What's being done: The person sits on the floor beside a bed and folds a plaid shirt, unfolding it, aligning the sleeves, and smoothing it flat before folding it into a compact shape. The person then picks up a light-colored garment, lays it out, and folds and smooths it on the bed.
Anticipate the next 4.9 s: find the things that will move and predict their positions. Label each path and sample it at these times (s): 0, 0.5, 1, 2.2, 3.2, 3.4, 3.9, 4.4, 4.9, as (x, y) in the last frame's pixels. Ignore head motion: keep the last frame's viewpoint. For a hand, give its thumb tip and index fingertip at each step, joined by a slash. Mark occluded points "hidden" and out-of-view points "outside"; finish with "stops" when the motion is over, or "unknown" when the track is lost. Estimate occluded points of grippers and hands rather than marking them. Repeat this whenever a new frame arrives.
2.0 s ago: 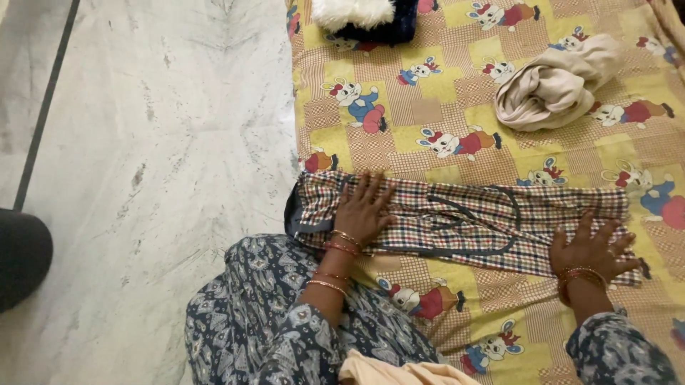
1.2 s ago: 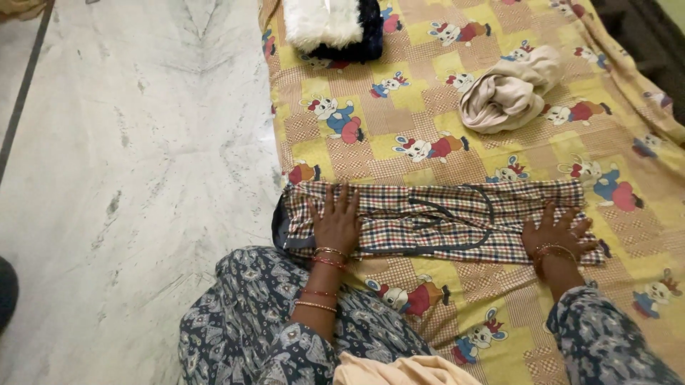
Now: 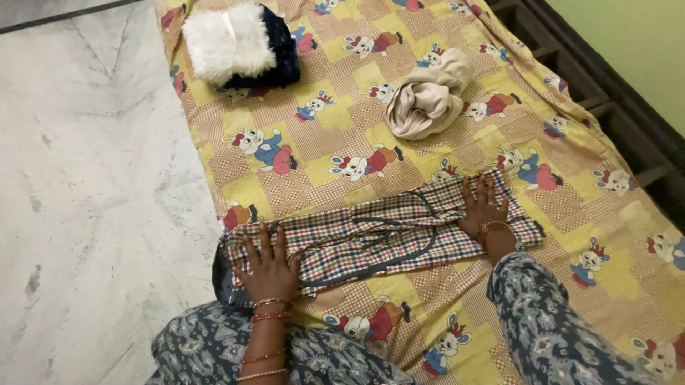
left hand: (298, 255)/(279, 227) (294, 256)/(274, 230) (290, 260)/(272, 233) (291, 257)/(271, 230) (292, 257)/(272, 231) (290, 258)/(271, 230) (363, 256)/(353, 216) (318, 247)/(303, 219) (315, 259)/(299, 230)
right hand: (451, 218)/(466, 176) (338, 230)/(343, 198) (436, 213)/(447, 189) (486, 215)/(497, 210) (333, 242)/(335, 211) (435, 233)/(447, 195) (451, 234)/(467, 195) (448, 230)/(465, 195) (357, 212)/(362, 181)

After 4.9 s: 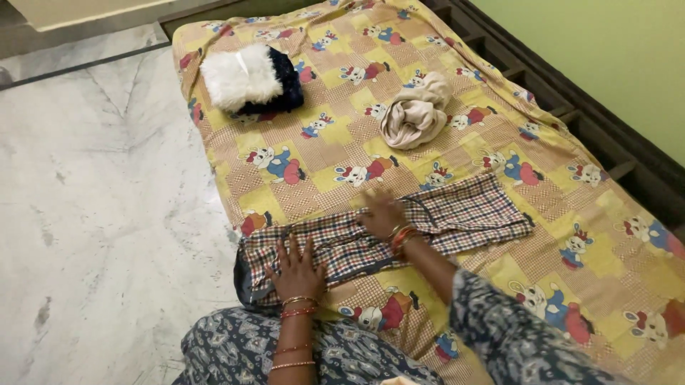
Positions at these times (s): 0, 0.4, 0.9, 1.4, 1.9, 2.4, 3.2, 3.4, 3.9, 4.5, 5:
left hand: (324, 262)/(309, 237) (318, 264)/(303, 240) (322, 264)/(306, 239) (323, 263)/(306, 237) (374, 317)/(374, 266) (326, 259)/(314, 236) (323, 264)/(310, 239) (323, 264)/(311, 239) (311, 259)/(302, 240) (307, 260)/(297, 239) (253, 257)/(221, 262)
right hand: (361, 220)/(364, 192) (344, 238)/(342, 210) (461, 225)/(469, 197) (455, 226)/(468, 198) (454, 230)/(469, 201) (379, 243)/(386, 204) (441, 236)/(452, 200) (443, 236)/(451, 202) (363, 231)/(373, 203) (446, 220)/(460, 197) (455, 223)/(474, 203)

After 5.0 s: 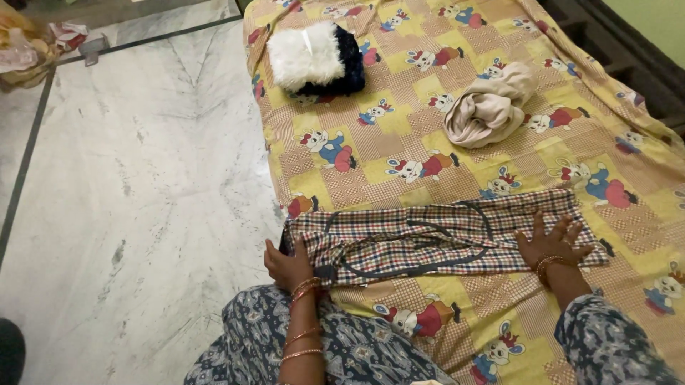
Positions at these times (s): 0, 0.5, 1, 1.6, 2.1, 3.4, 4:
plaid shirt with dark collar: (441, 240) (442, 242) (435, 241) (336, 274) (400, 259) (413, 264) (413, 264)
left hand: (298, 238)/(268, 238) (305, 247)/(286, 260) (291, 247)/(290, 252) (198, 248)/(202, 251) (415, 263)/(399, 225) (392, 280)/(385, 251) (384, 278)/(379, 254)
right hand: (516, 232)/(542, 212) (515, 232)/(541, 211) (458, 220)/(480, 207) (358, 241)/(352, 225) (445, 217)/(412, 222) (390, 255)/(402, 221) (433, 244)/(445, 215)

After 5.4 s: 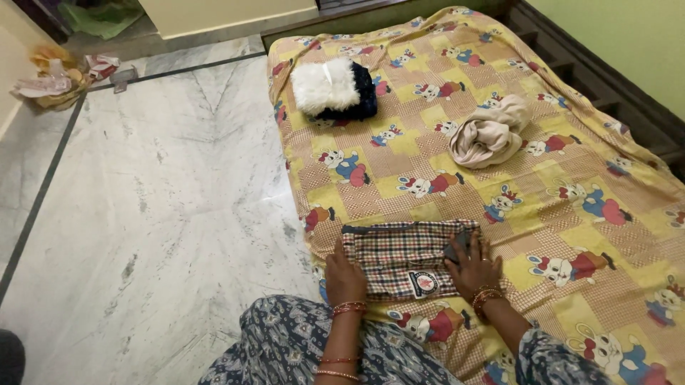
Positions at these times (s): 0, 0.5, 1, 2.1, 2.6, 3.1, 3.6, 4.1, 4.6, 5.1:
left hand: (354, 267)/(338, 239) (384, 270)/(377, 246) (391, 275)/(381, 247) (383, 263)/(381, 243) (384, 277)/(381, 253) (384, 269)/(381, 249) (382, 277)/(380, 252) (382, 274)/(379, 251) (382, 278)/(379, 252) (365, 268)/(346, 244)
right hand: (446, 260)/(453, 233) (383, 268)/(379, 243) (438, 257)/(446, 229) (417, 247)/(432, 223) (413, 265)/(418, 237) (392, 254)/(400, 228) (422, 258)/(434, 228) (386, 259)/(394, 230) (425, 257)/(434, 229) (426, 256)/(434, 230)

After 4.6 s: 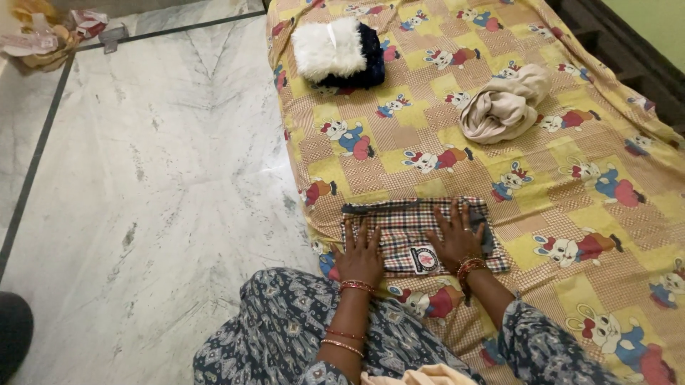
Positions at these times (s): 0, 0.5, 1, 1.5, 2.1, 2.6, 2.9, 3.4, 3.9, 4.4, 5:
plaid shirt with dark collar: (422, 236) (422, 236) (423, 236) (421, 233) (422, 183) outside (333, 48) (327, 44) (337, 47) stops
light beige leggings: (503, 107) (503, 107) (503, 107) (503, 107) (503, 107) (503, 107) (503, 107) (503, 107) (504, 112) (419, 189) (395, 210)
left hand: (380, 253)/(378, 226) (363, 242)/(344, 217) (369, 238)/(346, 219) (366, 234)/(343, 213) (368, 231)/(348, 208) (398, 237)/(376, 207) (411, 248)/(386, 213) (405, 244)/(381, 213) (405, 235)/(380, 204) (401, 238)/(396, 202) (417, 223)/(398, 202)
right hand: (425, 233)/(435, 205) (425, 232)/(435, 206) (390, 269)/(382, 284) (433, 232)/(416, 235) (443, 181)/(430, 181) outside (358, 73)/(355, 79) (361, 69)/(359, 74) (486, 135)/(503, 121) (401, 227)/(410, 224) (415, 183)/(406, 161)

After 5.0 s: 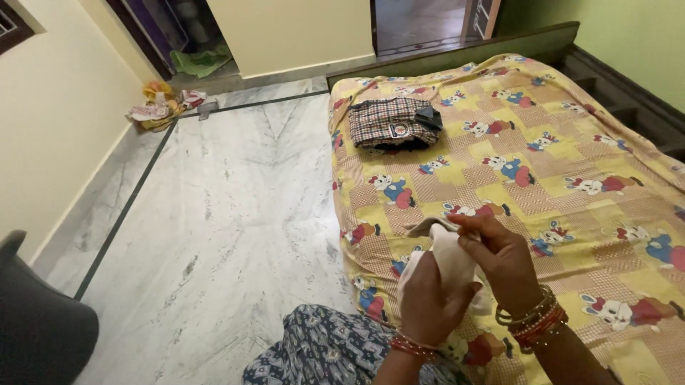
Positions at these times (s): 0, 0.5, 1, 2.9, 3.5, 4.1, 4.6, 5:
light beige leggings: (445, 262) (453, 266) (442, 277) (436, 298) (456, 304) (456, 295) (455, 292) (449, 288)
left hand: (466, 279)/(446, 256) (445, 260)/(440, 240) (420, 249)/(425, 251) (231, 251)/(234, 250) (406, 276)/(401, 243) (383, 273)/(389, 273) (291, 272)/(276, 257) (249, 288)/(213, 273)
right hand: (463, 240)/(454, 219) (491, 236)/(484, 214) (477, 242)/(462, 217) unknown

